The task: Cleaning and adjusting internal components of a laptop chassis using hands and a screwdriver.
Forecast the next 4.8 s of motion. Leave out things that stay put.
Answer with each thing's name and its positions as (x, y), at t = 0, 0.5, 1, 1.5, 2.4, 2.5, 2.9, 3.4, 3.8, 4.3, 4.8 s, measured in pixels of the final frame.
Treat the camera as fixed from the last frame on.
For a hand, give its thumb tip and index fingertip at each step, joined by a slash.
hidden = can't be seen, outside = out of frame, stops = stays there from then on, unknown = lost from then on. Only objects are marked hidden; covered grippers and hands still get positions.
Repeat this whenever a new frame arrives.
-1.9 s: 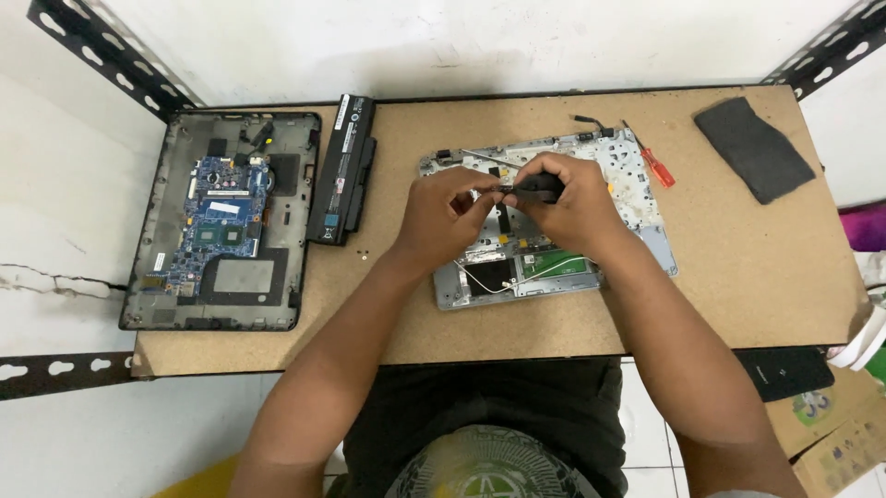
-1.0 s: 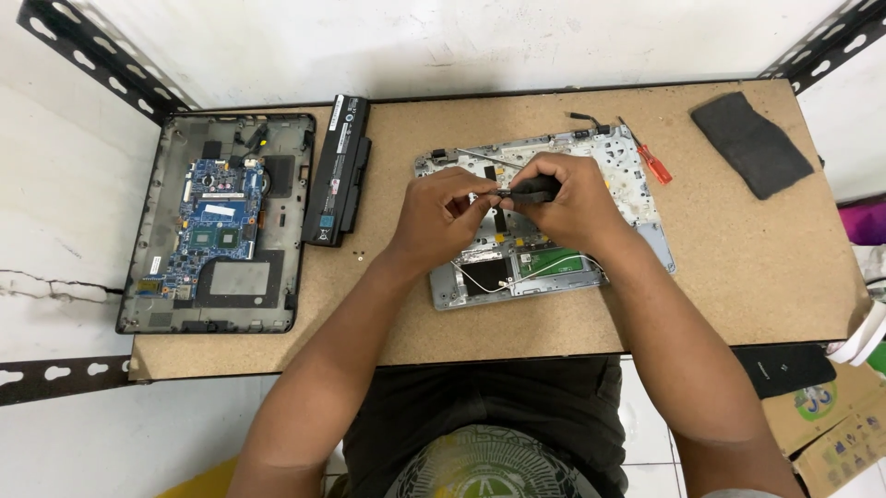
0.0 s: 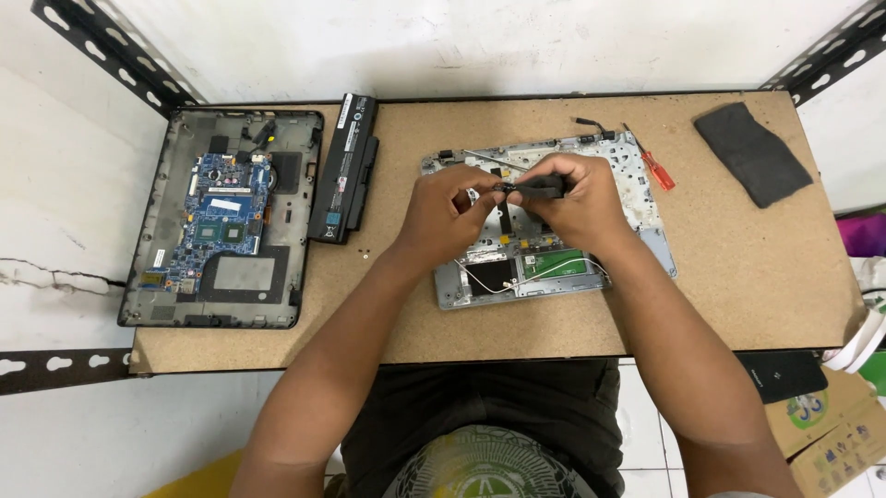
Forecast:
left hand: (495, 191)/(505, 178) (492, 185)/(494, 176) (489, 179)/(493, 171) (494, 190)/(493, 171) (487, 187)/(492, 166) (487, 189)/(493, 166) (489, 189)/(500, 172) (495, 191)/(495, 189) (505, 187)/(501, 188) (499, 185)/(504, 179) (495, 180)/(500, 175)
right hand: (511, 199)/(515, 184) (516, 172)/(524, 163) (539, 166)/(531, 160) (522, 193)/(515, 182) (516, 195)/(506, 183) (512, 196)/(505, 186) (512, 197)/(507, 184) (513, 194)/(510, 180) (519, 180)/(514, 177) (515, 184)/(512, 181) (523, 178)/(526, 171)

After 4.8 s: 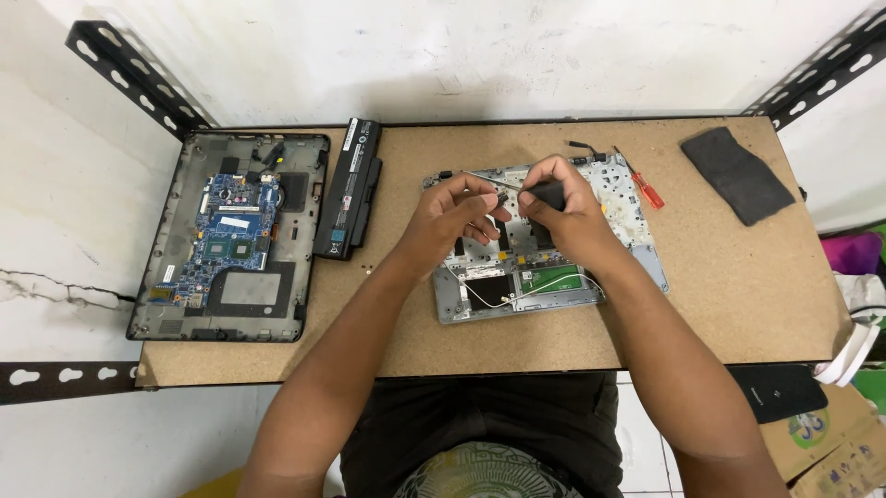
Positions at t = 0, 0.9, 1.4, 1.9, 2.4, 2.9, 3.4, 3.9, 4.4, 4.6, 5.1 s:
left hand: (494, 199)/(499, 194) (496, 198)/(501, 194) (496, 198)/(499, 194) (495, 197)/(499, 191) (492, 194)/(497, 190) (494, 203)/(500, 194) (503, 218)/(505, 194) (502, 221)/(503, 196) (501, 222)/(503, 196) (501, 222)/(503, 196) (506, 230)/(503, 193)
right hand: (520, 196)/(524, 190) (533, 188)/(526, 179) (525, 204)/(524, 171) (529, 191)/(535, 184) (515, 203)/(524, 197) (518, 203)/(521, 189) (516, 206)/(520, 196) (521, 199)/(518, 190) (525, 193)/(518, 198) stops

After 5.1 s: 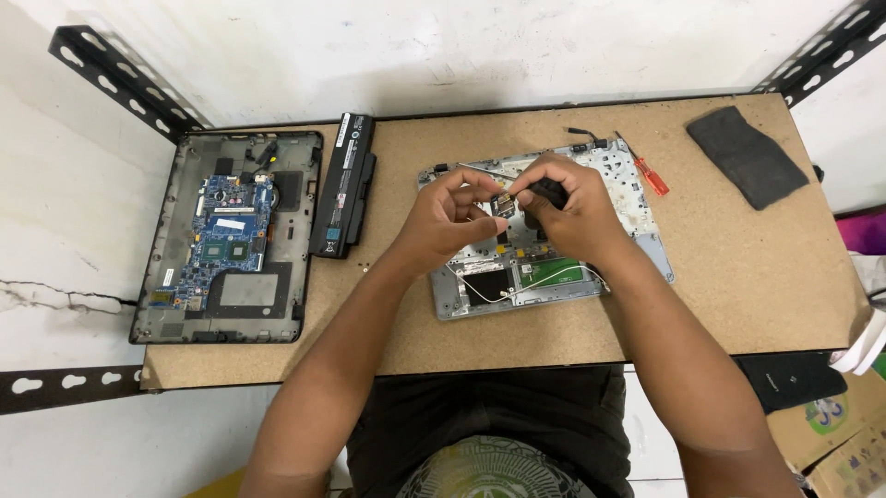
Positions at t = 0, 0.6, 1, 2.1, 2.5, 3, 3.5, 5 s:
left hand: (500, 225)/(496, 186) (500, 227)/(497, 186) (504, 233)/(498, 188) (501, 236)/(505, 191) (497, 236)/(511, 188) (502, 230)/(502, 167) (500, 203)/(500, 191) (500, 203)/(505, 190)
right hand: (519, 190)/(512, 196) (515, 198)/(513, 192) (513, 204)/(513, 196) (513, 210)/(508, 196) (510, 210)/(512, 193) (512, 201)/(517, 185) (506, 201)/(514, 182) (522, 203)/(517, 183)

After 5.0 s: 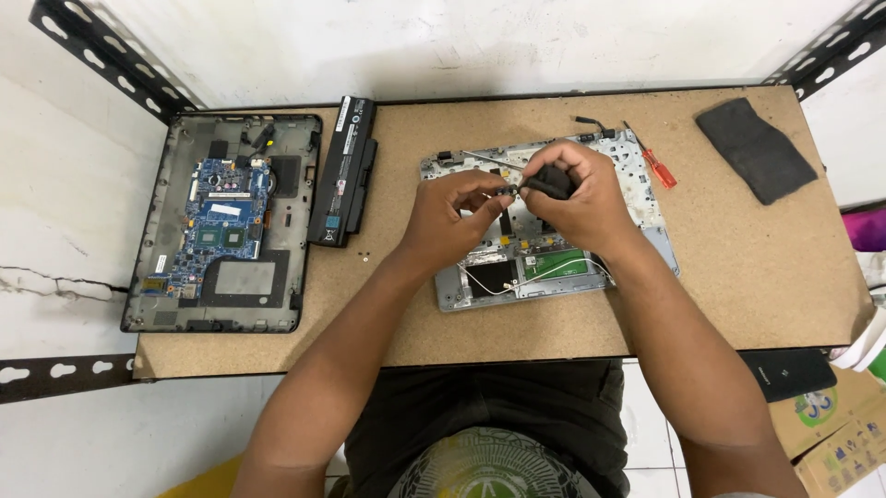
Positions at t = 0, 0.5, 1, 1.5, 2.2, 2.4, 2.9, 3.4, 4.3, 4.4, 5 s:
small blue circuit board: (501, 191) (501, 194) (502, 195) (504, 197) (502, 189) (502, 189) (503, 190) (500, 186) (436, 143) (427, 139) (306, 186)
dark grey cleaning cloth strip: (551, 181) (549, 184) (551, 186) (552, 188) (546, 189) (547, 189) (551, 192) (550, 189) (590, 164) stops
left hand: (506, 193)/(512, 180) (505, 196)/(509, 186) (505, 196)/(511, 187) (505, 199)/(515, 184) (505, 196)/(506, 191) (503, 196)/(504, 192) (509, 198)/(509, 189) (506, 194)/(504, 185) (432, 140)/(441, 139) (418, 131)/(429, 127) (291, 197)/(308, 183)
right hand: (529, 193)/(525, 173) (526, 200)/(523, 175) (528, 201)/(524, 181) (526, 202)/(523, 185) (517, 202)/(516, 185) (517, 201)/(519, 188) (517, 202)/(519, 191) (517, 192)/(516, 184) (556, 144)/(548, 154) (554, 147)/(547, 156) (546, 149)/(544, 158)

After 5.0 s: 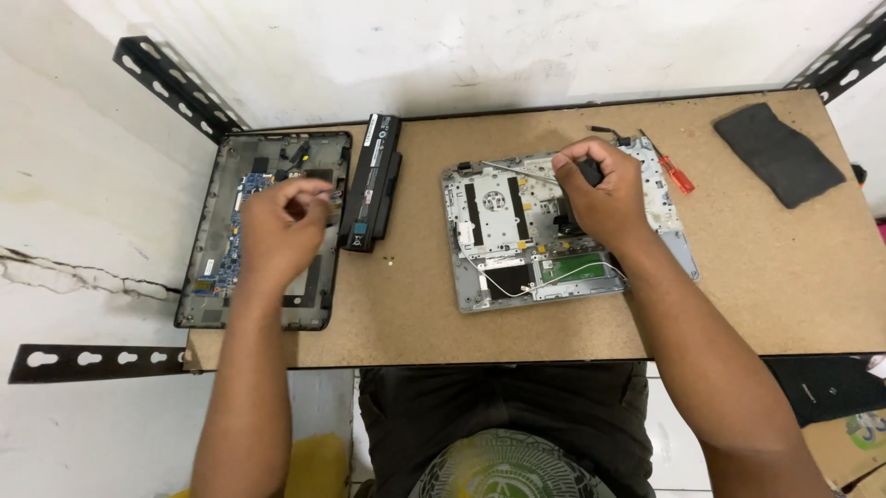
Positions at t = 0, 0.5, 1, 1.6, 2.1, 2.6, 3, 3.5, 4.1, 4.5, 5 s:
small blue circuit board: (334, 198) (316, 243) (315, 242) (317, 243) (315, 248) stops
dark grey cleaning cloth strip: (590, 172) (564, 180) (573, 179) (562, 176) (576, 172) (699, 121) (707, 174) (720, 144) stops
orange and black screwdriver: (541, 177) (541, 177) (541, 177) (541, 177) (541, 177) (541, 177) (541, 177) (541, 177) (542, 175) (574, 136) (628, 105)
silver laptop palmrest chassis: (566, 227) (566, 227) (566, 227) (566, 227) (566, 227) (566, 227) (566, 227) (566, 227) (552, 232) (552, 231) (551, 209)
left hand: (321, 208)/(336, 195) (300, 236)/(312, 230) (301, 228)/(314, 222) (303, 239)/(316, 233) (371, 217)/(376, 212) (485, 183)/(484, 184) (484, 167)/(487, 164) (477, 168)/(478, 167) (554, 264)/(547, 198) (569, 303)/(576, 202) (531, 226)/(519, 157)
right hand: (554, 159)/(552, 167) (556, 157)/(551, 164) (558, 155)/(554, 164) (552, 155)/(550, 166) (564, 151)/(558, 160) (689, 117)/(690, 116) (693, 152)/(711, 135) (648, 127)/(659, 121) (559, 195)/(553, 176) (578, 163)/(580, 145) (633, 145)/(656, 134)

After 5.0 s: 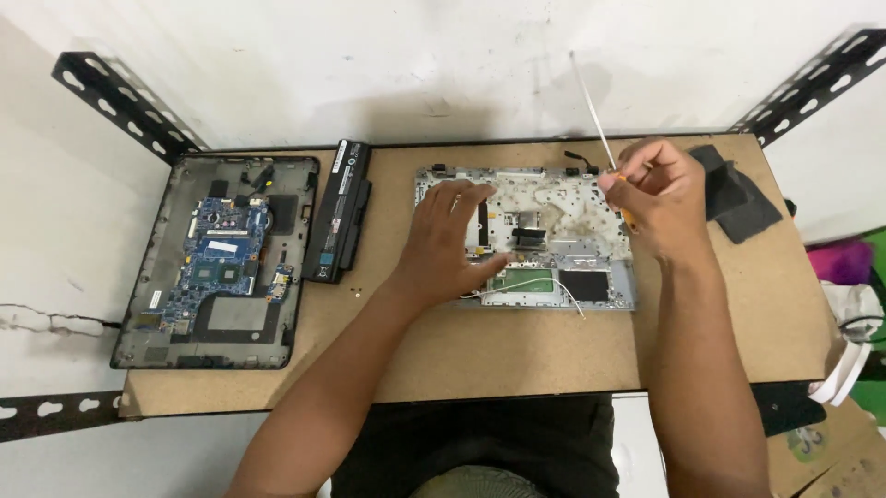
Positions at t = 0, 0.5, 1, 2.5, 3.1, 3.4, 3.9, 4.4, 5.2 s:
orange and black screwdriver: (612, 163) (573, 198) (587, 190) (533, 218) (497, 226) (528, 223) (555, 226) (594, 249) (596, 240)
left hand: (505, 256)/(494, 189) (498, 229)/(501, 227) (498, 232)/(491, 227) (495, 234)/(497, 238) (508, 245)/(517, 217) (511, 241)/(523, 223) (509, 241)/(513, 235) (515, 250)/(516, 250) (520, 236)/(532, 221)
right hand: (602, 180)/(624, 171) (586, 187)/(604, 166) (616, 149)/(640, 113) (566, 182)/(602, 123) (550, 184)/(548, 132) (536, 186)/(529, 147) (531, 171)/(515, 152) (531, 177)/(510, 177) (556, 170)/(541, 174)

